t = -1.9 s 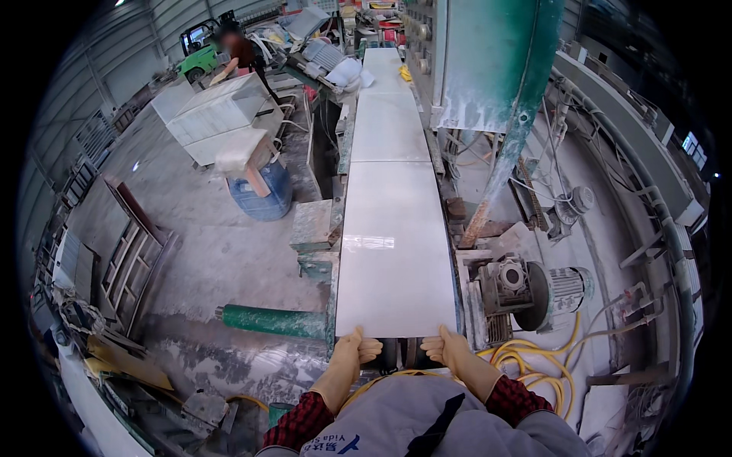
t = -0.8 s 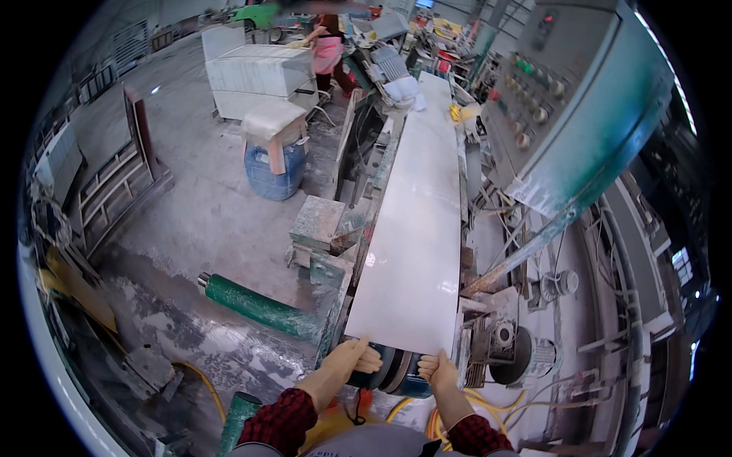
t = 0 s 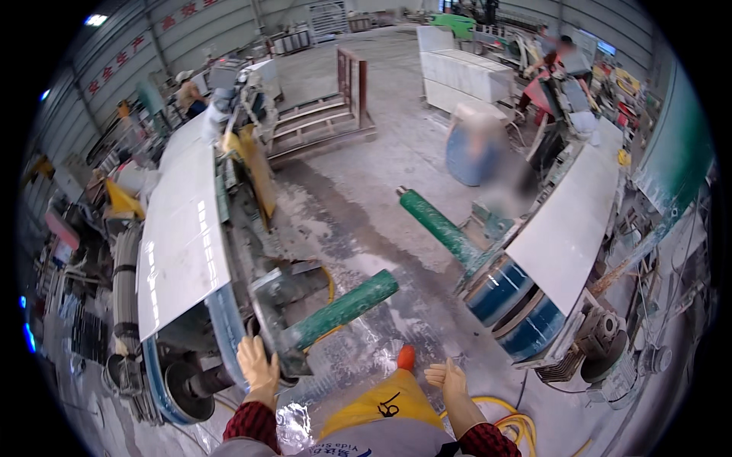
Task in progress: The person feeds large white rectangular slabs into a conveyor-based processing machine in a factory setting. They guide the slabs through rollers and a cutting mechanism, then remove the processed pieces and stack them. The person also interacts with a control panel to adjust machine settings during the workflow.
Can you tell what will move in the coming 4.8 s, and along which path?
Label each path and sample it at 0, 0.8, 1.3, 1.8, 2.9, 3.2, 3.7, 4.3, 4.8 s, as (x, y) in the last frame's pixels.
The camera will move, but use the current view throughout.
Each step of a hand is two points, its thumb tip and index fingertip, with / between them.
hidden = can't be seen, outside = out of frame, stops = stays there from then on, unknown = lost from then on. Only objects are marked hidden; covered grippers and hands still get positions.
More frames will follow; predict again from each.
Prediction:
left hand: (274, 357)/(257, 337) (239, 385)/(239, 378) (171, 361)/(163, 352) (171, 367)/(164, 356) (165, 349)/(158, 336) stops
right hand: (450, 356)/(430, 365) (289, 362)/(288, 372) (237, 348)/(244, 348) (235, 304)/(235, 284) (233, 309)/(232, 292) stops

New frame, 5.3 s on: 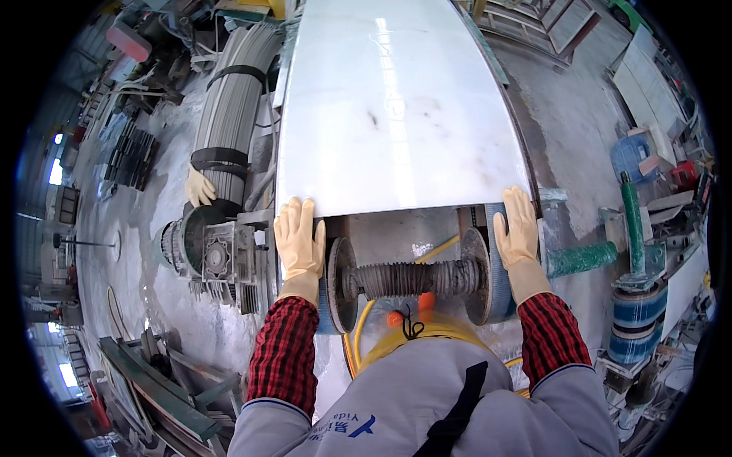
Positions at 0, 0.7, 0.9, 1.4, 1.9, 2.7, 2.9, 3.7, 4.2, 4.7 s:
left hand: (320, 224)/(309, 201) (321, 227)/(311, 205) (321, 228)/(311, 205) (321, 230)/(311, 208) (321, 233)/(311, 210) (320, 237)/(310, 215) (321, 238)/(310, 216) (319, 242)/(309, 220) stops
right hand: (501, 215)/(508, 193) (502, 218)/(509, 194) (502, 219)/(510, 196) (504, 220)/(510, 198) (504, 223)/(511, 201) (504, 227)/(511, 204) (504, 228)/(511, 206) (505, 232)/(512, 210) (505, 234)/(512, 212) (505, 238)/(512, 216)

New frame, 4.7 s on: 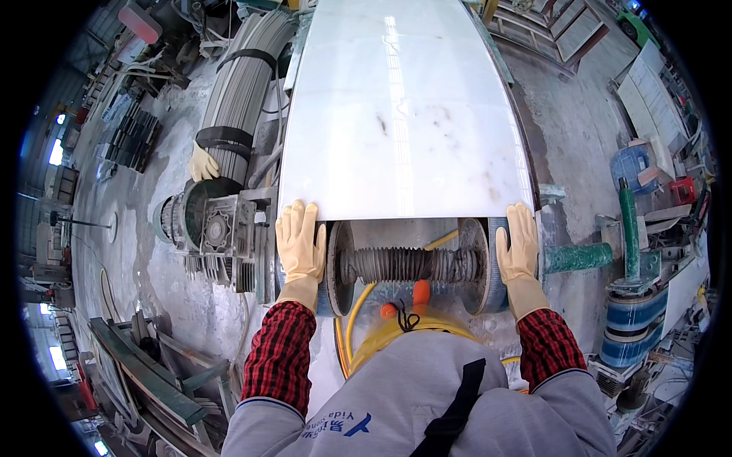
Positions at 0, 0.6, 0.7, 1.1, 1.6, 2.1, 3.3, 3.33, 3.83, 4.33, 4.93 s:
white marble slab with brown specks: (405, 146) (405, 146) (405, 146) (405, 146) (405, 146) (405, 146) (405, 146) (405, 146) (405, 146) (405, 146) (407, 172)
left hand: (320, 227)/(311, 204) (319, 230)/(311, 207) (319, 230)/(311, 208) (318, 233)/(312, 211) (318, 236)/(312, 214) (319, 240)/(312, 217) (317, 246)/(311, 225) (317, 247)/(311, 226) (318, 249)/(312, 228) (318, 251)/(312, 231) (316, 257)/(310, 238)

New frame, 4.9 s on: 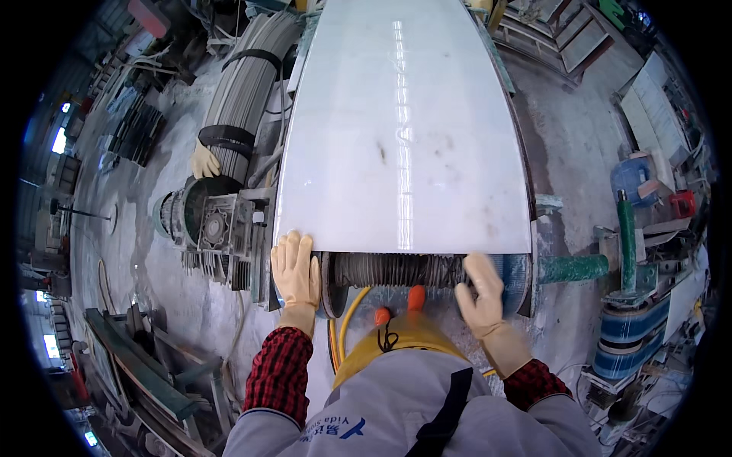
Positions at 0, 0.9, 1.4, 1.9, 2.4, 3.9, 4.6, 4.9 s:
white marble slab with brown specks: (404, 177) (394, 269) (409, 283) (512, 339) (627, 344) (663, 331) stops
left hand: (313, 258)/(308, 238) (319, 311)/(316, 291) (380, 211)/(363, 196) (374, 247)/(347, 239) (594, 288)/(572, 284) (621, 310)/(610, 313) (621, 314)/(612, 326) (624, 313)/(614, 324)
right hand: (467, 283)/(468, 264) (413, 295)/(411, 294) (407, 315)/(397, 312) (428, 330)/(422, 319) (612, 373)/(613, 362) (600, 374)/(595, 372) (609, 370)/(603, 361) (613, 368)/(605, 359)

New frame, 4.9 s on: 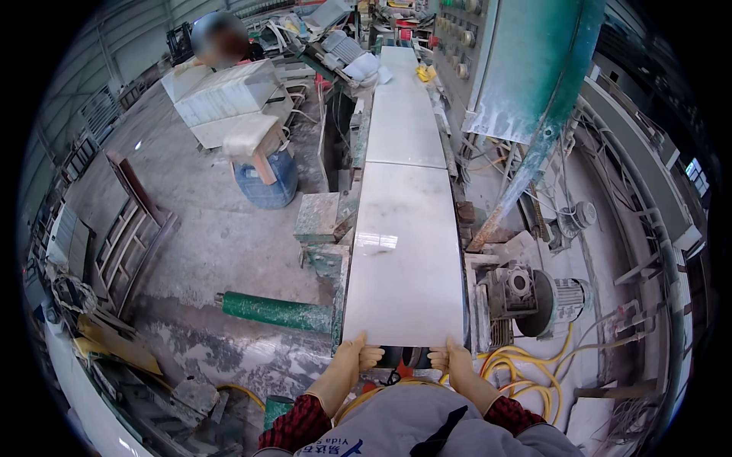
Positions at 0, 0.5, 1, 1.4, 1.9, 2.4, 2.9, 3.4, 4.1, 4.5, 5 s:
white marble slab with brown specks: (406, 247) (404, 243) (419, 245) (408, 232) stops
left hand: (362, 332)/(376, 346) (368, 324)/(381, 339) (389, 324)/(384, 344) (266, 417)/(284, 417) outside outside outside outside outside outside (287, 183)/(293, 168)
right hand: (449, 333)/(431, 348) (452, 321)/(435, 339) (463, 307)/(453, 319) (419, 361)/(415, 350) (432, 399)/(431, 394) (433, 423)/(439, 420) (424, 427)/(429, 427) outside (391, 418)/(381, 415) (455, 262)/(450, 250) outside

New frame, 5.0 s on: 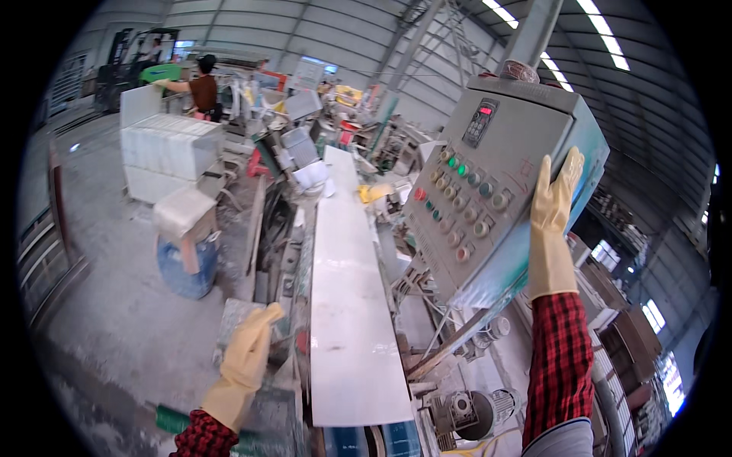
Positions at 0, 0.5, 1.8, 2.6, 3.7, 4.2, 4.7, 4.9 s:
left hand: (265, 327)/(273, 311) (399, 170)/(414, 161) unknown
right hand: (545, 161)/(574, 149) (563, 177)/(588, 163) (564, 180)/(589, 164) (566, 182)/(588, 165) (564, 182)/(590, 168) (558, 169)/(578, 152) (538, 162)/(557, 145) (466, 258)/(455, 238)

